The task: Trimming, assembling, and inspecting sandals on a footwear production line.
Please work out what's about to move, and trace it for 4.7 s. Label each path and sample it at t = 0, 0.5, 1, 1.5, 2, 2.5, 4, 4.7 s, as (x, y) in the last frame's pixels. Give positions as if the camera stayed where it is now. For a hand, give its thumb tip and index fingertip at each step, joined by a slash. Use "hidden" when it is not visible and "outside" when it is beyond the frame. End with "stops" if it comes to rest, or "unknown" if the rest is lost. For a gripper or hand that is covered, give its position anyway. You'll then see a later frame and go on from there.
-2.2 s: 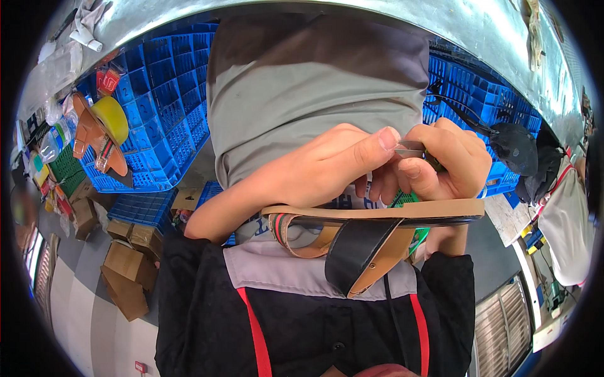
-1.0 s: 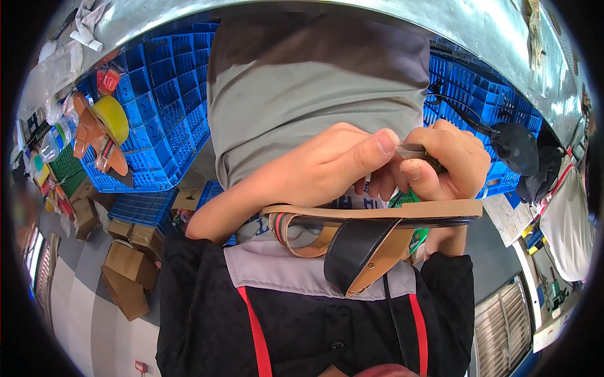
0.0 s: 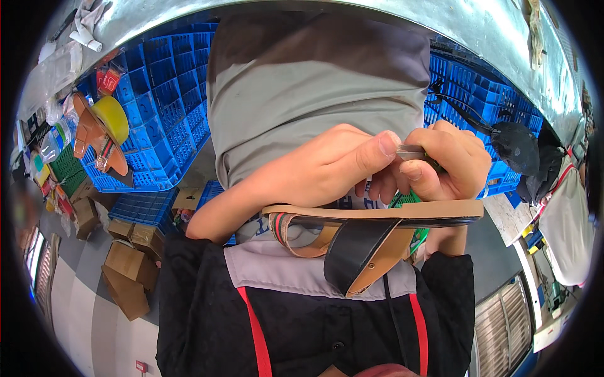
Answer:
black sandal with buckle straps: (368, 237) (367, 235) (369, 233) (369, 235) (368, 233) (368, 232) (312, 138) (350, 91)
green thread snips: (418, 153) (418, 151) (419, 149) (418, 150) (416, 148) (415, 146) outside outside
left hand: (398, 136)/(384, 192) (396, 131)/(387, 191) (397, 131)/(388, 193) (397, 129)/(385, 194) (393, 130)/(392, 187) (392, 125)/(389, 189) (340, 86)/(367, 106) (410, 74)/(420, 79)
right hand: (394, 169)/(415, 146) (388, 170)/(412, 148) (395, 164)/(415, 140) (391, 165)/(416, 143) (395, 160)/(414, 140) (396, 158)/(412, 144) outside (479, 58)/(447, 17)

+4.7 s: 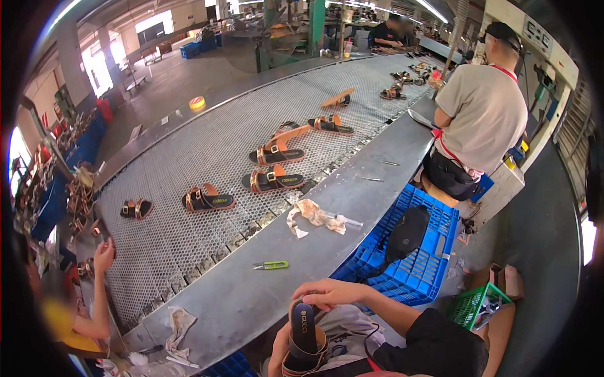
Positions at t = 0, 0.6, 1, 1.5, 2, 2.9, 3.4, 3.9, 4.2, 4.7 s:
black sandal with buckle straps: (304, 339) (314, 339) (315, 276) (261, 248) (175, 206) (175, 206) (175, 206) hidden hidden hidden
left hand: (303, 325)/(310, 319) (285, 333)/(280, 325) (278, 338)/(272, 327) (282, 360)/(284, 354) (281, 372)/(284, 367) outside outside (301, 372)/(306, 371) stops
right hand: (305, 303)/(293, 298) (336, 313)/(321, 308) (356, 285)/(347, 278) (285, 276)/(278, 263) (248, 266)/(240, 265) (313, 259)/(308, 256) (324, 231)/(319, 231) (305, 221)/(298, 221) (302, 220)/(295, 219) (309, 229)/(304, 231)

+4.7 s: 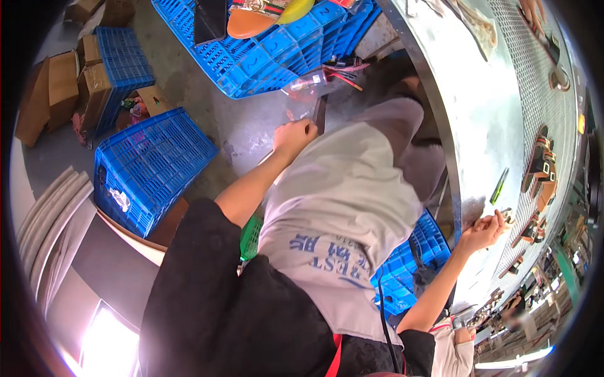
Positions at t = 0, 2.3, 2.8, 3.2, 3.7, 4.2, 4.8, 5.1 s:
left hand: (311, 126)/(307, 130) (315, 119)/(312, 120) (315, 121)/(312, 121) (307, 121)/(306, 119) (302, 108)/(294, 102) (297, 100)/(289, 92) (297, 117)/(294, 114) (297, 118)/(295, 114)
right hand: (497, 215)/(497, 209) (508, 207)/(509, 198) (505, 208)/(505, 200) (504, 215)/(504, 208) (503, 209)/(504, 200) (502, 209)/(503, 202) (499, 217)/(499, 210) (502, 214)/(502, 205)

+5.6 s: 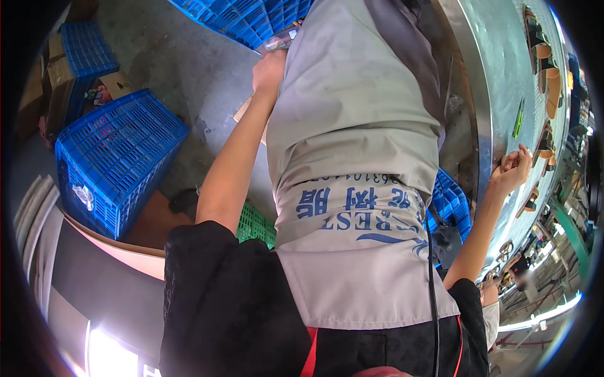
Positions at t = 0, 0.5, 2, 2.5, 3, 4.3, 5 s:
left hand: (282, 58)/(280, 59) (288, 65)/(283, 64) (271, 50)/(267, 47) (267, 61)/(263, 58) (267, 65)/(264, 62) (298, 72)/(294, 80) (296, 72)/(291, 80)
right hand: (521, 152)/(520, 144) (520, 157)/(519, 149) (519, 145)/(518, 136) (518, 155)/(517, 147) (518, 157)/(516, 148) stops

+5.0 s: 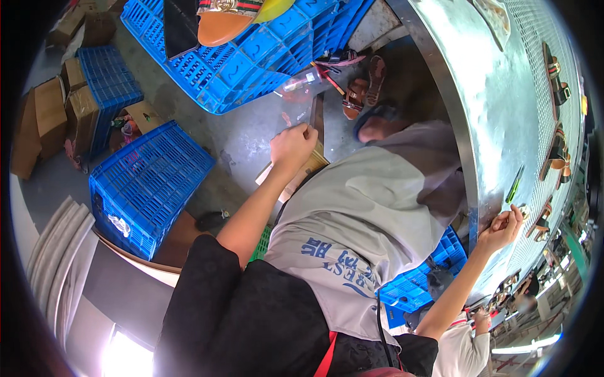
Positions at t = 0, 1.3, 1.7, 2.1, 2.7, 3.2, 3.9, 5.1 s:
wooden stool: (304, 170) (280, 201) (253, 210) (250, 209) (226, 233) (257, 226) (238, 206) (238, 206)
left hand: (311, 132)/(307, 138) (281, 162)/(276, 170) (255, 184)/(251, 191) (255, 185)/(251, 194) (207, 212)/(213, 217) (230, 211)/(229, 209) (295, 278)/(283, 278) (295, 31)/(299, 9)
right hand: (514, 213)/(514, 206) (496, 213)/(493, 208) (499, 212)/(498, 205) (500, 211)/(500, 204) (505, 208)/(504, 201) (510, 205)/(510, 198) (381, 310)/(384, 314) (341, 91)/(342, 90)

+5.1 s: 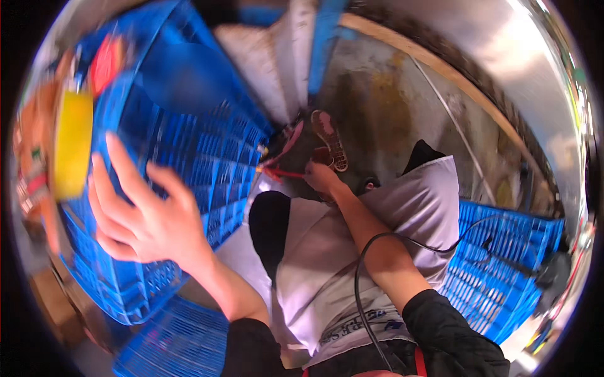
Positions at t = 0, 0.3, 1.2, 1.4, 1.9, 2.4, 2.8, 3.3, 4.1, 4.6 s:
tan shoe sole: hidden hidden hidden hidden hidden hidden (366, 81) (349, 122) (326, 140) (324, 139)
left hand: (136, 170)/(109, 141) (135, 176)/(102, 143) (166, 188)/(158, 168) (192, 193)/(184, 177) (212, 188)/(205, 175) (203, 191)/(195, 178) (196, 216)/(189, 203) (182, 217)/(174, 202) (159, 264)/(145, 253) (298, 160)/(292, 142)
right hand: (305, 175)/(307, 174) (320, 179)/(321, 175) (338, 97)/(340, 91) (339, 82)/(339, 70) (329, 63)/(326, 54) (334, 50)/(334, 42) (359, 85)/(362, 73) (345, 109)/(345, 108) (324, 145)/(330, 146) (315, 151)/(341, 141)

